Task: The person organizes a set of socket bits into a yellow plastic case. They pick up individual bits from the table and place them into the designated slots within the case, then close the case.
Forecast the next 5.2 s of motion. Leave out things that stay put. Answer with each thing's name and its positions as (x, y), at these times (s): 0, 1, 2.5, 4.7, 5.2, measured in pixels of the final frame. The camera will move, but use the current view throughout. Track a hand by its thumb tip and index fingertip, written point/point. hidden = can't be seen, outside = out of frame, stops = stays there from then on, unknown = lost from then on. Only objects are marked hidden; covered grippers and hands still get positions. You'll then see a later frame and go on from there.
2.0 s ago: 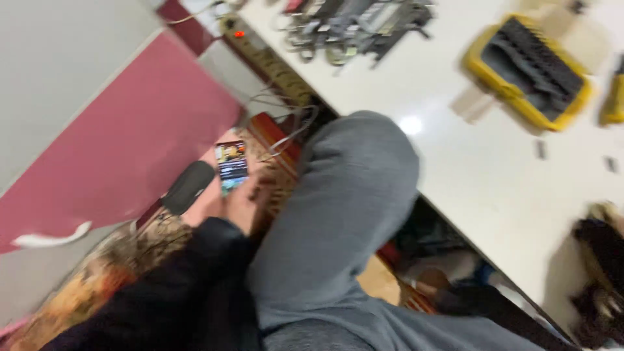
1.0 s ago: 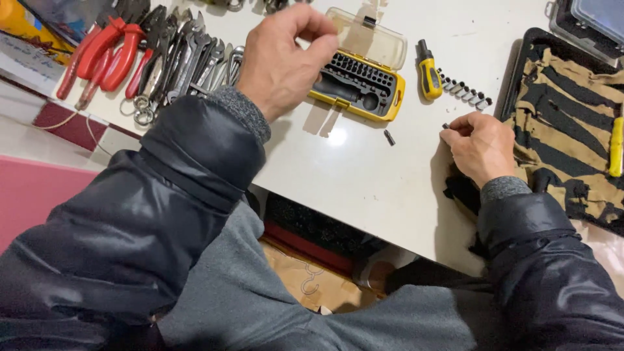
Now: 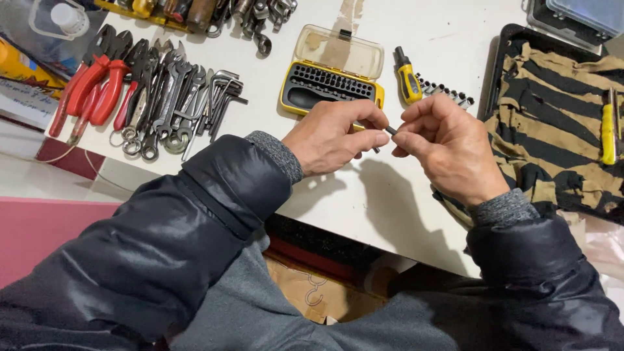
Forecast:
left hand: (385, 135)/(385, 133) (307, 69)/(313, 63) (316, 71)/(319, 70) (289, 257)/(289, 260) unknown
right hand: (395, 138)/(404, 124) (408, 151)/(409, 141) (409, 155)/(408, 153) (412, 161)/(417, 146) (412, 162)/(418, 149)

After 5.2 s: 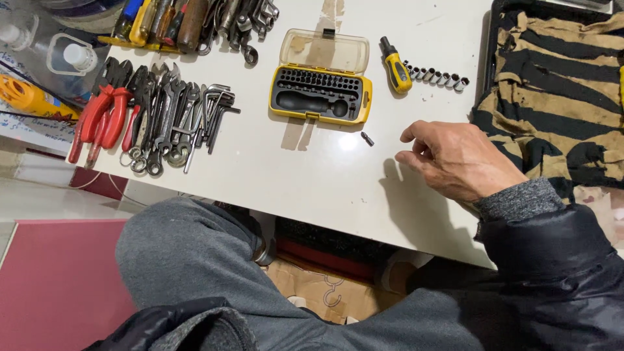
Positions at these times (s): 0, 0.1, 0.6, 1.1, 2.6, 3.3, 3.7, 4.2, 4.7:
small dark screwdriver bit: (367, 138) (367, 138) (367, 138) (367, 138) (362, 139) (359, 145) (360, 132) (354, 134) (352, 132)
right hand: (401, 155)/(408, 140) (401, 155)/(408, 141) (401, 156)/(409, 142) (404, 161)/(409, 145) (368, 147)/(378, 147) (369, 151)/(372, 156) (366, 142)/(373, 147) (351, 140)/(364, 143) (354, 138)/(357, 140)

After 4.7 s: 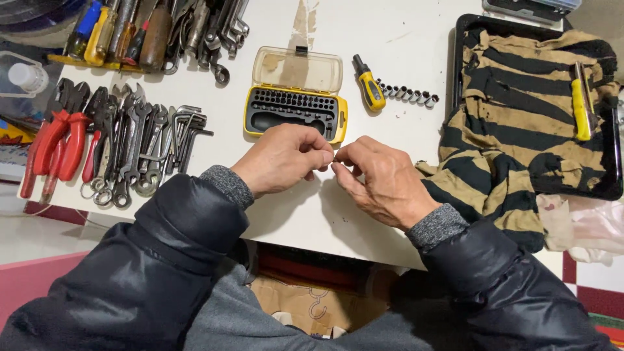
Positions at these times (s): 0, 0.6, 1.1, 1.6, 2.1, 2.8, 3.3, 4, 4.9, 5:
small dark screwdriver bit: (333, 158) (333, 173) (344, 182) (344, 178) (344, 179) (366, 173) stops
yellow and black screwdriver handle: (369, 85) (369, 85) (369, 85) (369, 85) (369, 85) (369, 85) (369, 85) (365, 84) (362, 90) (344, 97)
left hand: (328, 157)/(331, 159) (328, 172)/(332, 172) (332, 182)/(332, 181) (335, 179)/(332, 181) (334, 178)/(331, 179) (318, 151)/(322, 139) (317, 158)/(318, 142) (318, 161)/(316, 145) (333, 118)/(331, 135) (330, 104)/(334, 123)
right hand: (335, 163)/(338, 163) (334, 175)/(341, 178) (348, 187)/(355, 188) (348, 182)/(352, 184) (348, 182)/(354, 184) (376, 178)/(379, 177) (375, 143)/(386, 134) (365, 102)/(383, 102) (370, 101)/(380, 110) (357, 112)/(367, 113)

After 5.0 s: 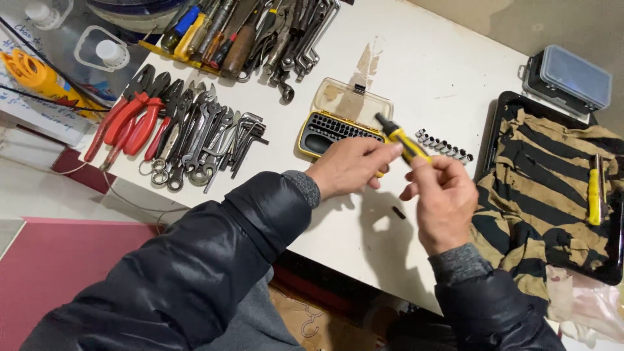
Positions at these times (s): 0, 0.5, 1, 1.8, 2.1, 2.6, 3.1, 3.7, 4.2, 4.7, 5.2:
yellow and black screwdriver handle: (403, 141) (361, 119) (278, 128) (297, 134) (295, 134) (299, 129) hidden hidden hidden (300, 133) (301, 130)
chrome socket: (467, 159) (467, 159) (475, 164) (486, 157) (401, 155) (377, 148) (372, 147) hidden hidden (377, 149) (377, 149)
left hand: (397, 147)/(389, 162) (376, 116)/(363, 131) (282, 139)/(264, 145) (297, 149)/(282, 143) (297, 151)/(285, 137) (306, 146)/(301, 128) (301, 141)/(298, 127) stops
right hand: (416, 159)/(422, 160) (377, 171)/(390, 156) (476, 165)/(488, 155) (477, 160)/(486, 156) (403, 158)/(406, 150) (376, 153)/(379, 148) (375, 151)/(373, 148) (374, 149)/(372, 147) (374, 148)/(373, 148) (446, 134)/(450, 124) (460, 159)/(464, 144)

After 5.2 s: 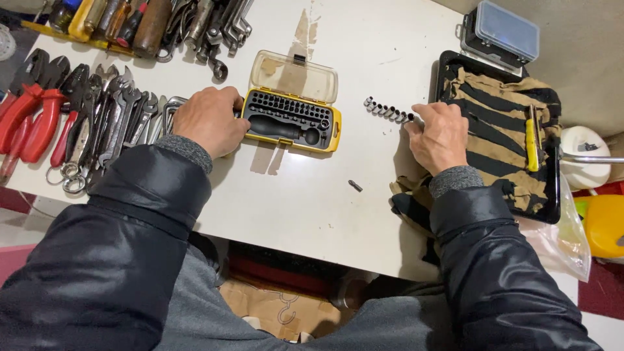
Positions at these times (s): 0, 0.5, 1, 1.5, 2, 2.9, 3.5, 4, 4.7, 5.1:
yellow and black screwdriver handle: (238, 111) hidden hidden hidden hidden hidden hidden (237, 118) (229, 156) (228, 158)
chrome socket: (409, 118) (415, 120) (333, 112) (318, 115) stops
chrome socket: (402, 117) (402, 117) (402, 117) (402, 117) (402, 117) (402, 117) (402, 117) (410, 118) (414, 113) (333, 109)
right hand: (411, 125)/(413, 109) (413, 126)/(417, 119) (335, 125)/(333, 116) (319, 123)/(318, 116) (319, 122)/(314, 117) (339, 141)/(313, 118) (419, 102)/(424, 90) (403, 122)/(404, 110) (410, 118)/(414, 112) (340, 115)/(341, 105)

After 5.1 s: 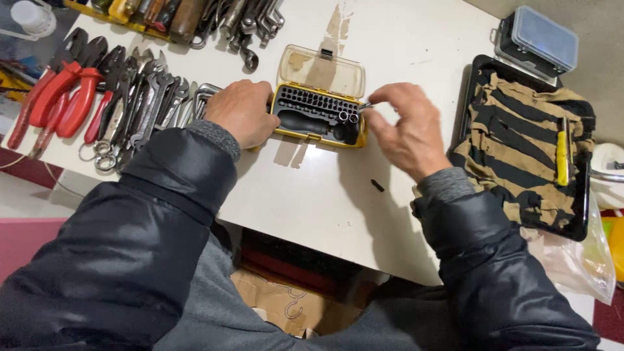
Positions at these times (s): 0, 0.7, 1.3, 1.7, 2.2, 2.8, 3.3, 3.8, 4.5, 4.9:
chrome socket: (365, 105) (334, 110) (335, 110) (336, 110) (333, 111) (330, 112) (330, 112) (330, 112) (330, 112) hidden
chrome socket: (422, 116) (422, 116) (422, 116) (422, 116) (422, 116) (422, 116) (422, 116) (427, 116) (340, 103) (322, 108)
right hand: (370, 112)/(372, 102) (336, 116)/(336, 109) (333, 113)/(338, 111) (332, 113)/(339, 110) (328, 125)/(333, 110) (356, 107)/(354, 83) (428, 122)/(433, 107) (426, 121)/(427, 113) (348, 110)/(350, 101) (329, 113)/(329, 107)

